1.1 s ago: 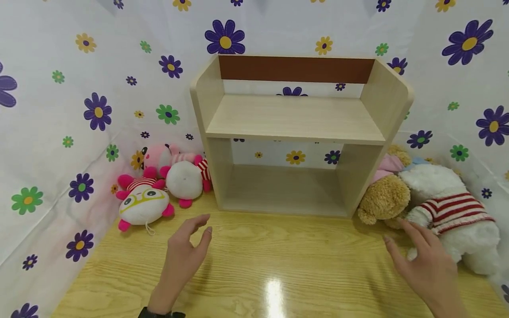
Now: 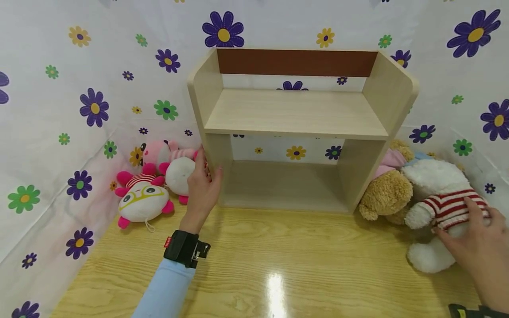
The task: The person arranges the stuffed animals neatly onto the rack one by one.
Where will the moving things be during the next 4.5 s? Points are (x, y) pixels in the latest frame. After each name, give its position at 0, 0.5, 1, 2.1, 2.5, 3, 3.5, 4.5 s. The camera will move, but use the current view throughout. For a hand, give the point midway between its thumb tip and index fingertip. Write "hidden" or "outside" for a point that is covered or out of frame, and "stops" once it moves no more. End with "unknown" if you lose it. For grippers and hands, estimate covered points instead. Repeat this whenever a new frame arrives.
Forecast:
white teddy bear in striped sweater: (450, 209) (468, 205) (390, 231) (333, 240) (333, 238) (356, 253) (355, 248) (353, 249)
right hand: (436, 213) (454, 209) (388, 228) unknown

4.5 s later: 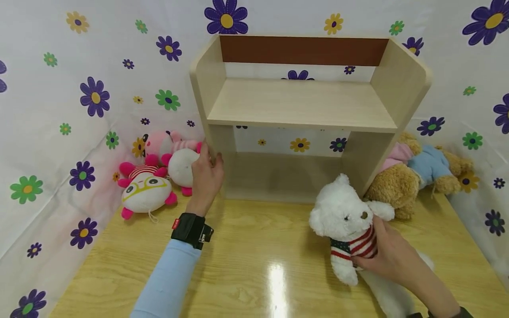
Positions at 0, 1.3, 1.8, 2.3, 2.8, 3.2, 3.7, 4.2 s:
white teddy bear in striped sweater: (355, 242) (333, 186) (330, 176) (329, 165) (327, 159) stops
left hand: (212, 146) (213, 150) (214, 151) (213, 154) stops
right hand: (344, 233) (319, 184) (319, 170) (322, 156) (317, 152) (317, 151) (317, 149) (316, 155)

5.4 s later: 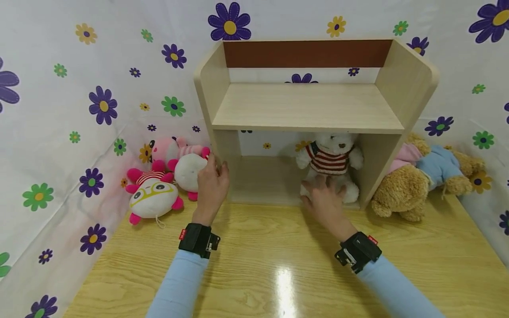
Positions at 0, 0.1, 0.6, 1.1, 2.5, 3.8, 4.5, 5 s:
brown teddy bear in pink hoodie: (402, 173) (402, 173) (402, 173) (402, 173) (401, 172) (407, 174) (432, 187) hidden
right hand: (291, 187) (293, 187) (299, 179) (300, 177) (392, 183) (394, 186) (442, 194) unknown

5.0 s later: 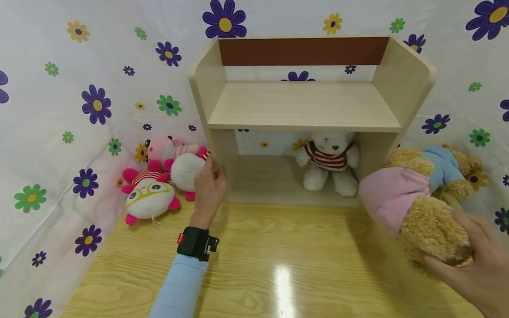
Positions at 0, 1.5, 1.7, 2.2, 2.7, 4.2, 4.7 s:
brown teddy bear in pink hoodie: hidden (349, 217) (349, 217) (350, 215) (352, 217) (280, 170) (269, 158)
left hand: (216, 167) (216, 156) (216, 154) (217, 154) stops

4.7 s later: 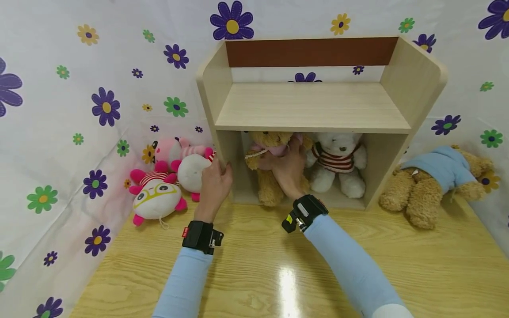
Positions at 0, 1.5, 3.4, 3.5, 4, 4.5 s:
brown teddy bear in pink hoodie: (275, 159) (262, 159) stops
right hand: (264, 145) (258, 165) unknown

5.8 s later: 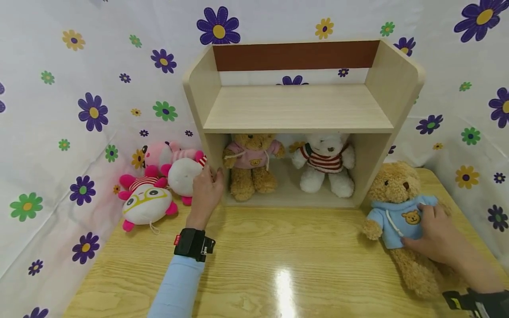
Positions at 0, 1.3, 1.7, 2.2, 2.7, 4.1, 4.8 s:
brown teddy bear in blue hoodie: (404, 221) (408, 220) (406, 221) (410, 225) (403, 234) (307, 191) (291, 169)
right hand: (394, 218) (389, 215) (391, 217) (400, 223) (395, 234) (305, 197) (288, 169)

